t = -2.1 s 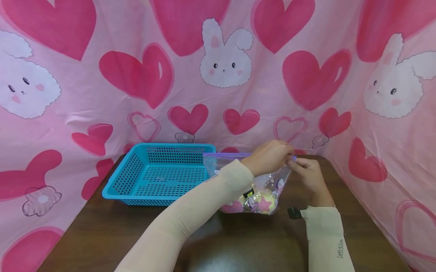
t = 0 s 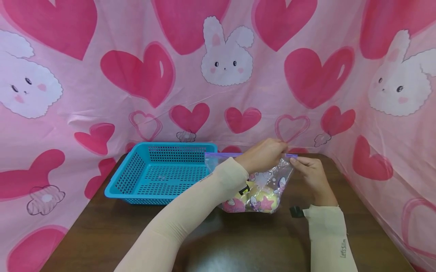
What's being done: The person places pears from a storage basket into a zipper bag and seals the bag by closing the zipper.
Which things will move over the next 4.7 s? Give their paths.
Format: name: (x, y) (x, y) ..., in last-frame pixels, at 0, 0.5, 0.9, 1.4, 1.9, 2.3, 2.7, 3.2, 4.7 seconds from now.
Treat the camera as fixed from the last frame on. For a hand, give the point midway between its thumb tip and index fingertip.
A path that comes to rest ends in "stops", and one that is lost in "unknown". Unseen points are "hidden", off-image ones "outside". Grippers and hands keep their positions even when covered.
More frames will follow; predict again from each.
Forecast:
left hand: (287, 157) (284, 156) (282, 156) (281, 156) (277, 155) (275, 155) (274, 156) (272, 157) (262, 156)

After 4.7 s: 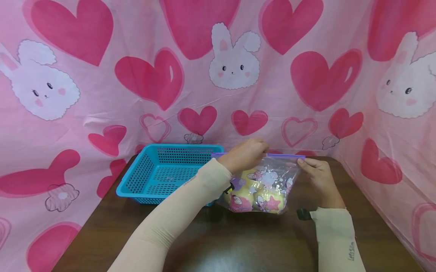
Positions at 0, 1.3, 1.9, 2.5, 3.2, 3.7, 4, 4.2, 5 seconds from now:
left hand: (268, 157) (262, 156) (261, 157) (262, 158) (265, 160) (261, 161) (259, 160) (257, 160) (253, 160)

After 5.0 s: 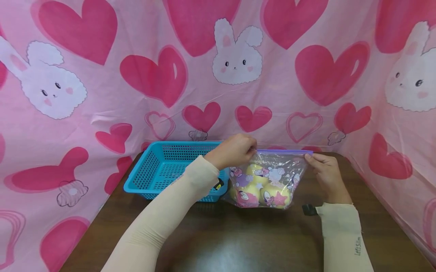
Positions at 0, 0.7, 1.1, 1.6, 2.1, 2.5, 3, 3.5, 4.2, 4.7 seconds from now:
left hand: (257, 155) (252, 154) (250, 154) (247, 154) (244, 156) (241, 156) (238, 156) (236, 155) (232, 156) (229, 155)

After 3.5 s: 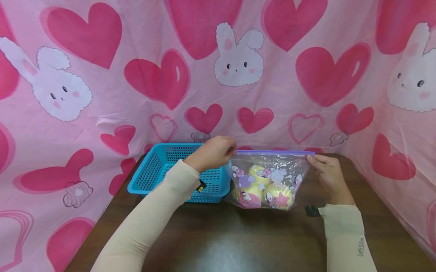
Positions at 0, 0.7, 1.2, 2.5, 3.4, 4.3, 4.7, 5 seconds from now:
clear printed zipper bag of pears: (266, 180) (267, 180) (266, 180) (267, 178) (266, 180) (268, 181) (272, 188) (274, 199)
left hand: (238, 156) (233, 156) (231, 156) (229, 157) (229, 159) (229, 159) (228, 164) (227, 174)

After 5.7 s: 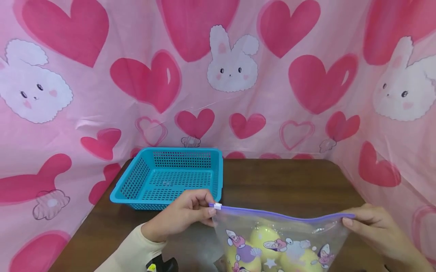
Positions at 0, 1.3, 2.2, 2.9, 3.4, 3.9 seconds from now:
clear printed zipper bag of pears: (278, 248) (268, 221) (265, 214) (264, 214) stops
left hand: (215, 213) (231, 177) (232, 173) (248, 204) (248, 225) (249, 224)
right hand: (340, 220) (304, 184) (294, 179) (298, 184) (278, 212) unknown

